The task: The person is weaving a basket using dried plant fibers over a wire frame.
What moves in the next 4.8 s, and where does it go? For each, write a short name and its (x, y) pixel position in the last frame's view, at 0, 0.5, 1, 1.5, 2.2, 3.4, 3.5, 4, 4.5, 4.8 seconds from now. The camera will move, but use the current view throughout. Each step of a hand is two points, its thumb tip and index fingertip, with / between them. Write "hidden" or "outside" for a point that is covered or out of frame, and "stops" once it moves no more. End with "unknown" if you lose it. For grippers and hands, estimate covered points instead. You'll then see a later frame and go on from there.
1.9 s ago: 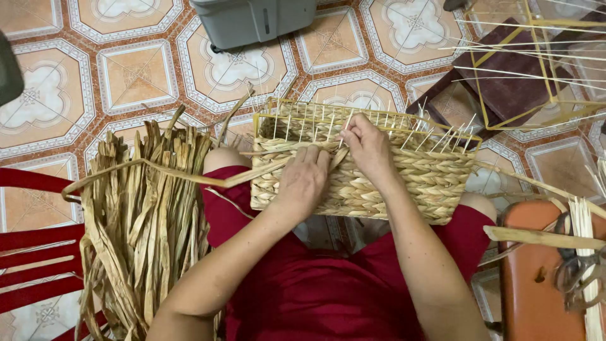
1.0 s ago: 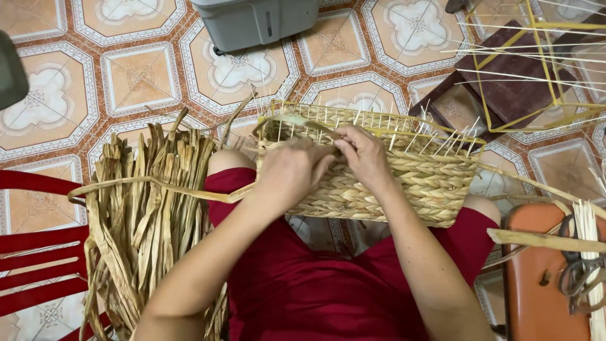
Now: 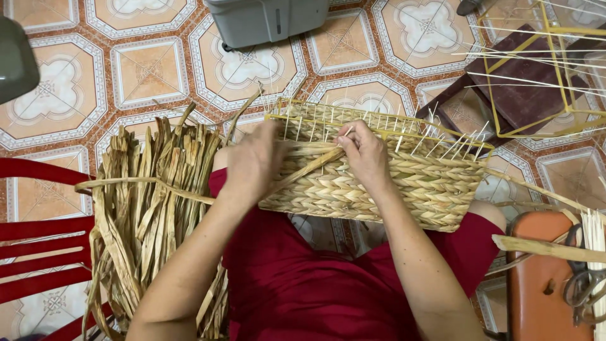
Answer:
long golden fiber strand: (279, 184) (222, 159) (249, 110) (263, 149) (261, 93) (259, 103) (251, 119) (231, 151) (235, 160) (224, 150)
left hand: (283, 142)/(271, 138) (300, 161)/(303, 140) (319, 142)/(314, 136) (333, 146)/(333, 129) (326, 116)/(328, 116) (329, 148)/(329, 145) (332, 153)/(332, 144) (295, 142)/(280, 139) (315, 180)/(297, 150) (286, 159)/(281, 153)
right hand: (342, 137)/(343, 133) (324, 157)/(321, 141) (335, 139)/(337, 133) (347, 133)/(344, 124) (344, 129)/(341, 127) (343, 129)/(339, 124) (334, 134)/(329, 128) (329, 138)/(330, 133) (327, 135)/(331, 131) (322, 152)/(318, 137)

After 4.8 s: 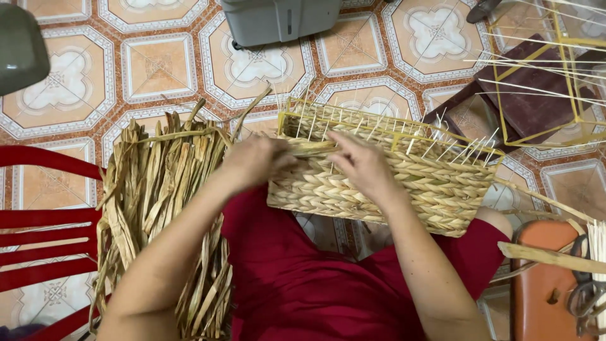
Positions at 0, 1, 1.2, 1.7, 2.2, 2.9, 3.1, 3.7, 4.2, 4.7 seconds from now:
long golden fiber strand: (232, 147) (232, 158) (237, 168) (265, 175) (281, 150) (254, 96) (257, 92) (290, 134) (224, 148) (281, 142)
left hand: (294, 159)/(289, 152) (324, 141)/(318, 138) (325, 160)/(326, 150) (270, 142)/(267, 130) (284, 160)/(292, 135) (301, 135)/(303, 134) (308, 128)/(306, 126) (290, 136)/(276, 115) (304, 162)/(290, 148) (279, 148)/(275, 139)
right hand: (330, 153)/(327, 138) (337, 134)/(334, 130) (329, 138)/(323, 134) (328, 133)/(330, 130) (315, 148)/(314, 130) (315, 137)/(315, 129) (323, 134)/(321, 123) (311, 138)/(310, 130) (315, 131)/(319, 120) (297, 150)/(296, 134)

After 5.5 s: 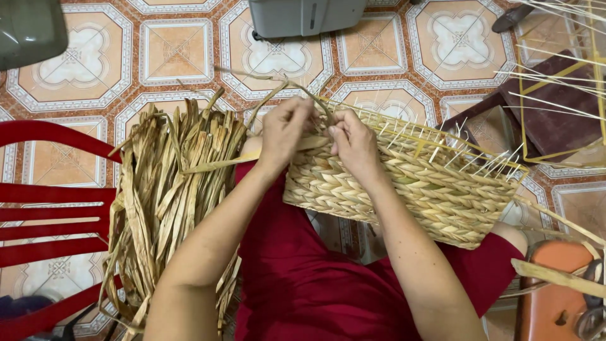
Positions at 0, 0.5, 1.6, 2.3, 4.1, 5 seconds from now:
long golden fiber strand: (241, 159) (226, 163) (253, 162) stops
long pale fiber strand: hidden hidden hidden hidden (123, 198) (358, 174)
left hand: (308, 103)/(315, 116) (312, 129)/(301, 107) (206, 133)/(188, 134) (210, 133)/(187, 138) (74, 18)/(87, 23) (195, 225)/(194, 227)
right hand: (333, 128)/(332, 122) (325, 130)/(318, 126) (343, 146)/(337, 140) (342, 148)/(334, 143) (293, 170)/(292, 145) (571, 130)/(565, 131)

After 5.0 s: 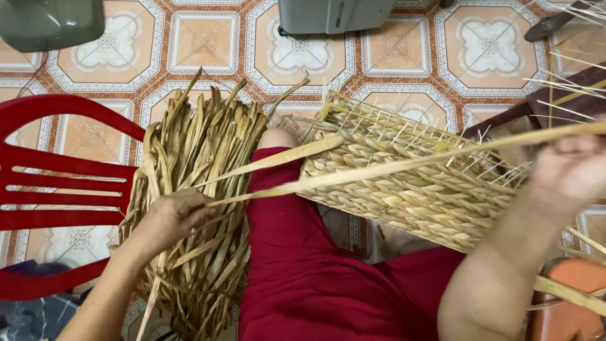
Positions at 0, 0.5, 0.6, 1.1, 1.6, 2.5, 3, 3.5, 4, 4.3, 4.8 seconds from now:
long golden fiber strand: (275, 159) (275, 159) (275, 159) (260, 165) (326, 140) (331, 142) (336, 134) (241, 165) (316, 119) (288, 71) (293, 81)
long pale fiber strand: (379, 171) (385, 163) (385, 175) (227, 190) (229, 128) (239, 135) (228, 124) (228, 123) (209, 128) (251, 131) (230, 157)
left hand: (215, 212)/(213, 214) (97, 172)/(102, 167) (84, 185)/(64, 155) (342, 147)/(345, 127) (339, 121)/(339, 111) (339, 130)/(335, 122) (323, 142)/(320, 130) (328, 130)/(325, 119) (319, 134)/(314, 114) (275, 53)/(256, 43) (323, 122)/(318, 120)
right hand: outside/(604, 139) outside (554, 133)/(542, 142) (341, 153)/(338, 149) (352, 125)/(354, 115) (347, 135)/(350, 133) (348, 113)/(354, 113) (350, 114)/(355, 116) (328, 131)/(330, 112) (330, 121)/(336, 118) (340, 128)/(339, 116)

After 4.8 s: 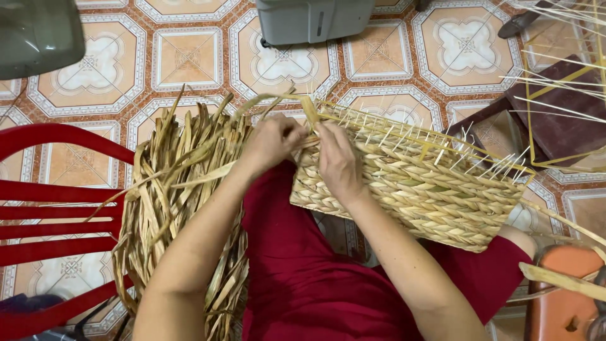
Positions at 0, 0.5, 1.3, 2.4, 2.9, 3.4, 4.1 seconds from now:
long golden fiber strand: (270, 97) (263, 86) (327, 172) (327, 172) (327, 172) (229, 123) (212, 102)
long pale fiber strand: (213, 174) (211, 176) (250, 168) (250, 168) (250, 168) (250, 168) (184, 176)
left hand: (304, 133)/(300, 131) (307, 124)/(317, 121) (299, 118)/(301, 122) (237, 98)/(240, 111) (221, 103)/(234, 112) (136, 102)/(166, 107) (294, 147)/(286, 135)
right hand: (321, 138)/(319, 126) (317, 147)/(317, 134) (391, 163)/(386, 153) (391, 168)/(383, 161) (391, 167)/(384, 160) (389, 166)/(383, 160) (312, 127)/(311, 121)

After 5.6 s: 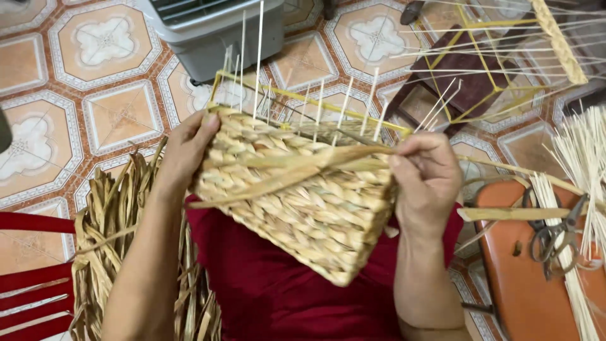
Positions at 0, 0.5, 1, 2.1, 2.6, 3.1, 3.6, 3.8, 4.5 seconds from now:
woven basket on wire frame: (298, 180) (327, 190) (334, 192) (334, 192) (332, 193) (335, 194) (327, 189) stops
long golden fiber strand: (275, 180) (336, 232) (337, 230) (259, 212) (283, 191) (310, 241) (277, 209) (289, 222) (311, 227)
long pale fiber strand: (275, 163) (317, 229) (319, 226) (380, 215) (301, 236) (304, 241) (385, 215) (314, 237) (336, 184)
left hand: (217, 117)/(225, 116) (254, 208)/(241, 189) (266, 201)/(240, 176) (403, 201)/(395, 184) (416, 192)/(415, 193) (426, 234)/(425, 219) (364, 205)/(375, 198) (398, 233)/(404, 207) (296, 179)/(334, 206)
right hand: (396, 156)/(407, 151) (426, 189)/(425, 179) (422, 191)/(421, 179) (419, 192)/(420, 185) (426, 188)/(427, 180) (420, 188)/(415, 180) (423, 181)/(424, 176) (423, 178)/(425, 169) (405, 200)/(405, 185)

